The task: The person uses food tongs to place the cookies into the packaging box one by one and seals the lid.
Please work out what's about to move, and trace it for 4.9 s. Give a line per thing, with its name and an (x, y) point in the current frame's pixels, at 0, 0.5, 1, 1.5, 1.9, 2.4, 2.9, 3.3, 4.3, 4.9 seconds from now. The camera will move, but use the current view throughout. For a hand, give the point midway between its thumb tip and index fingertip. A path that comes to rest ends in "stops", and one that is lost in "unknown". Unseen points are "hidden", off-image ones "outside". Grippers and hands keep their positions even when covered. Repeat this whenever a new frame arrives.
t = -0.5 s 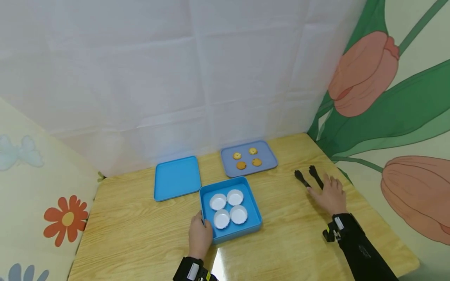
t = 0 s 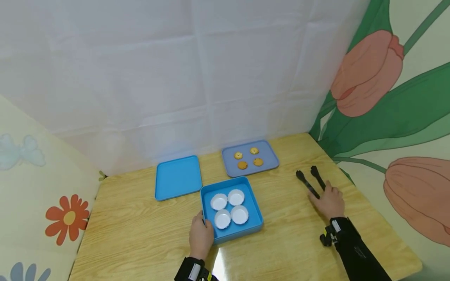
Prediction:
black-tipped metal food tongs: (321, 194) (321, 193) (318, 192) (294, 174) (277, 164) (272, 165) (270, 164) (270, 164) (269, 161) (259, 183)
golden brown cookie: (259, 162) (259, 162) (259, 162) (259, 162) (259, 162) (259, 162) (259, 162) (260, 161) (254, 152) (238, 176)
right hand: (314, 188) (315, 191) (311, 190) (287, 172) (272, 165) (266, 166) (264, 167) (264, 168) (262, 162) (251, 184)

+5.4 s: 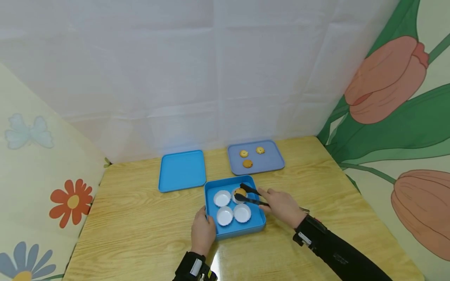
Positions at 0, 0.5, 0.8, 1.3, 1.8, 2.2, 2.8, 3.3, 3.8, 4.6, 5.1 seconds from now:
black-tipped metal food tongs: (263, 199) (263, 199) (263, 199) (271, 179) (275, 155) (276, 152) (271, 153) (270, 153) (271, 153) (274, 152) (272, 166)
small yellow cookie: (260, 150) (260, 150) (260, 150) (260, 150) (260, 150) (260, 150) (260, 150) (262, 149) (262, 149) (258, 142) (247, 154)
right hand: (253, 200) (252, 200) (252, 200) (260, 178) (266, 155) (268, 153) (266, 156) (266, 158) (266, 159) (265, 152) (262, 166)

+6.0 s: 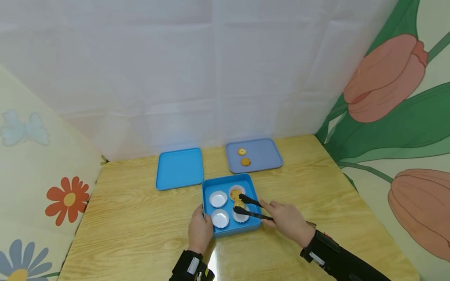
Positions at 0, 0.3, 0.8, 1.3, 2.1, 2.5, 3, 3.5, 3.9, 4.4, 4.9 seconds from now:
black-tipped metal food tongs: (266, 213) (268, 215) (268, 216) (267, 214) (269, 171) (263, 162) (261, 163) (261, 164) (259, 164) (259, 164) (263, 160)
small yellow cookie: (240, 205) (241, 210) (240, 212) stops
right hand: (255, 214) (256, 218) (255, 218) (255, 215) (259, 170) (254, 161) (252, 164) (252, 166) (251, 167) (251, 166) (255, 161)

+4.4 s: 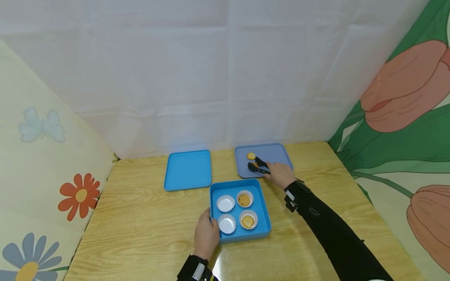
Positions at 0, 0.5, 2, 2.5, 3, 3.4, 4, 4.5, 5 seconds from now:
black-tipped metal food tongs: (269, 169) (272, 166) (251, 204) (251, 204) (251, 202) (255, 192) (267, 163) (266, 159) (264, 158)
golden brown cookie: (256, 165) (257, 158) (226, 200) (227, 203) stops
right hand: (260, 171) (264, 166) (238, 205) (238, 205) (239, 203) (242, 192) (256, 163) stops

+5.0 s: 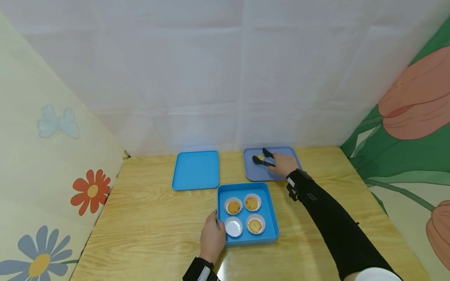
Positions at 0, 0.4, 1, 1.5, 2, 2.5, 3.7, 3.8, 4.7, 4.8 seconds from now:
black-tipped metal food tongs: (273, 162) (272, 161) (272, 162) (277, 160) (276, 164) (265, 193) (259, 227) (259, 227) (280, 204) (289, 195)
small yellow cookie: (260, 158) (260, 157) (261, 158) (262, 152) (253, 152) (236, 182) (233, 225) stops
right hand: (266, 163) (265, 164) (266, 166) (269, 161) (265, 164) (253, 193) (247, 229) (247, 228) (268, 202) (278, 193)

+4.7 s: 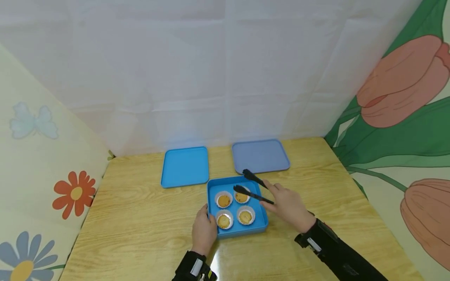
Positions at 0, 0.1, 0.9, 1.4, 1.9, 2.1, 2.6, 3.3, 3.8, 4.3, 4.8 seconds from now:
black-tipped metal food tongs: (269, 195) (277, 186) (328, 182) (338, 193) (339, 200) (339, 200) (340, 202) (340, 203) stops
left hand: (202, 211) (202, 211) (202, 211) (202, 211) (202, 211) (202, 211) (202, 211) (202, 211) (202, 211) (199, 207) (182, 181)
right hand: (257, 193) (266, 185) (319, 177) (330, 189) (330, 194) (330, 195) (330, 197) (330, 197) (331, 198) (303, 193) (267, 200)

